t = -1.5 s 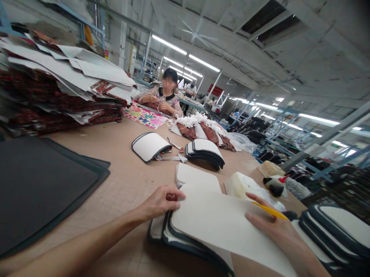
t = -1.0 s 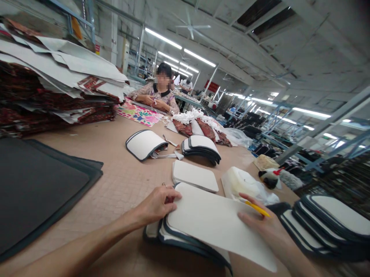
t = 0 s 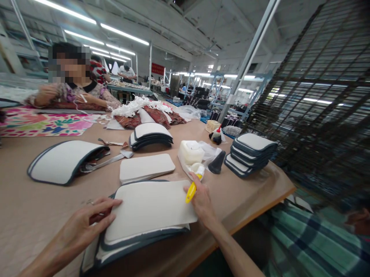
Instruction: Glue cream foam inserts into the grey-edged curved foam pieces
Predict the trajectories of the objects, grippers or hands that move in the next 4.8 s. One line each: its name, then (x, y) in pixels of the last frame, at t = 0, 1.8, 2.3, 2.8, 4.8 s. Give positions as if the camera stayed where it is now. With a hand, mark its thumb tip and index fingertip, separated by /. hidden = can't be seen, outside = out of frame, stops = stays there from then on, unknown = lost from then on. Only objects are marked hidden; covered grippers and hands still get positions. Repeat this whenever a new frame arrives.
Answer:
yellow-handled glue brush: (194, 186) (143, 213) (151, 203) (158, 205) (183, 161)
cream foam insert: (151, 208) (134, 222) (131, 216) (136, 219) (37, 135)
grey-edged curved foam piece: (145, 235) (145, 235) (145, 235) (145, 235) outside
left hand: (115, 216)/(121, 204) (128, 234)/(145, 215) unknown
right hand: (188, 187)/(188, 173) (139, 230)/(127, 214) (147, 209)/(141, 191) (155, 209)/(151, 191) (161, 165)/(169, 148)

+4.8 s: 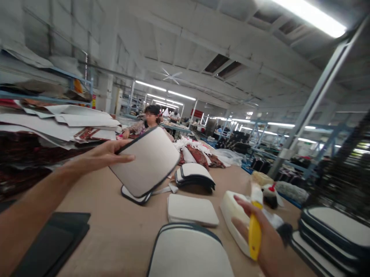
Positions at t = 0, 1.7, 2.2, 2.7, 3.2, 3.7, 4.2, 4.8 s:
yellow-handled glue brush: (256, 219) (212, 190) (223, 200) (180, 214) (249, 238) (204, 273) (284, 250) (208, 211)
cream foam insert: (147, 162) (142, 183) stops
grey-edged curved foam piece: (146, 163) (142, 185) stops
left hand: (138, 162)/(142, 154) (173, 204)/(179, 201) (174, 206)/(180, 200) unknown
right hand: (233, 215)/(236, 199) (202, 190)/(204, 194) (216, 205)/(218, 209) (170, 216)/(175, 224) (230, 235)/(234, 242) (194, 274)/outside (260, 238)/(250, 233) (204, 219)/(198, 207)

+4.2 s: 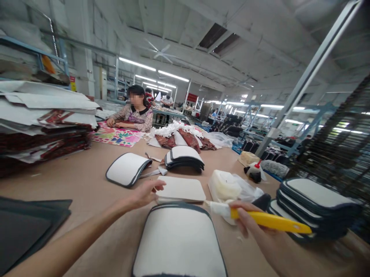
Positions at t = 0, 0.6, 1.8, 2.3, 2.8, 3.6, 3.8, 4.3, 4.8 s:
yellow-handled glue brush: (257, 218) (193, 189) (192, 190) (193, 191) (193, 189) (274, 201) (252, 218) (233, 216) (232, 223)
cream foam insert: (181, 188) (175, 188) (176, 188) (176, 188) (176, 186) (219, 205) (206, 232) (196, 244) (192, 246)
left hand: (156, 202)/(166, 190) (158, 193)/(159, 194) (160, 196)/(160, 193) (160, 191)/(160, 196) (161, 196)/(160, 195) (162, 183)/(163, 166) (149, 228)/(153, 205) (140, 248)/(147, 241) (143, 251)/(148, 244)
right hand: (236, 210)/(228, 206) (190, 196)/(184, 186) (192, 198)/(183, 189) (192, 200)/(183, 190) (192, 195)/(184, 190) (244, 201)/(254, 182) (231, 216)/(238, 197) (213, 217)/(220, 200) (216, 225)/(219, 208)

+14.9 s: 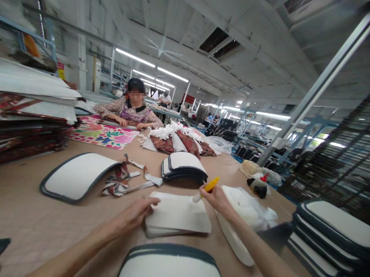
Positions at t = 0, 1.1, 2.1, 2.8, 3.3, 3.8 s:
yellow-handled glue brush: (207, 189) (211, 191) (219, 212) (227, 214) (178, 239) (258, 270)
cream foam insert: (178, 213) (180, 211) (178, 213) (178, 214) (151, 231) (151, 231)
left hand: (148, 212)/(159, 207) (148, 217)/(151, 217) (147, 223)/(147, 224) (147, 224)/(146, 230) unknown
right hand: (199, 190)/(201, 195) (206, 190)/(205, 194) (208, 205)/(203, 204) (217, 208)/(211, 195) (156, 240)/(160, 245) (235, 265)/(239, 268)

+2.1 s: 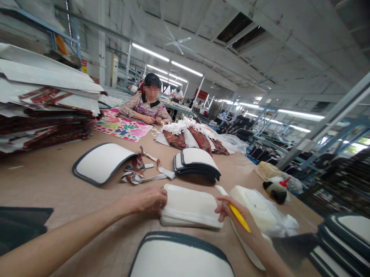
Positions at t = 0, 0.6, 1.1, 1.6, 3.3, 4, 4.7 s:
yellow-handled glue brush: (234, 210) (244, 213) (196, 230) (279, 273) (277, 250) (212, 193) (245, 176)
cream foam insert: (191, 205) (192, 207) (171, 219) (171, 219) (194, 205) (190, 187) (208, 187)
right hand: (223, 202)/(217, 200) (233, 205)/(226, 192) (174, 227)/(177, 232) (252, 264)/(256, 268) (272, 250)/(244, 231) (211, 197)/(201, 184) (228, 181)/(220, 162)

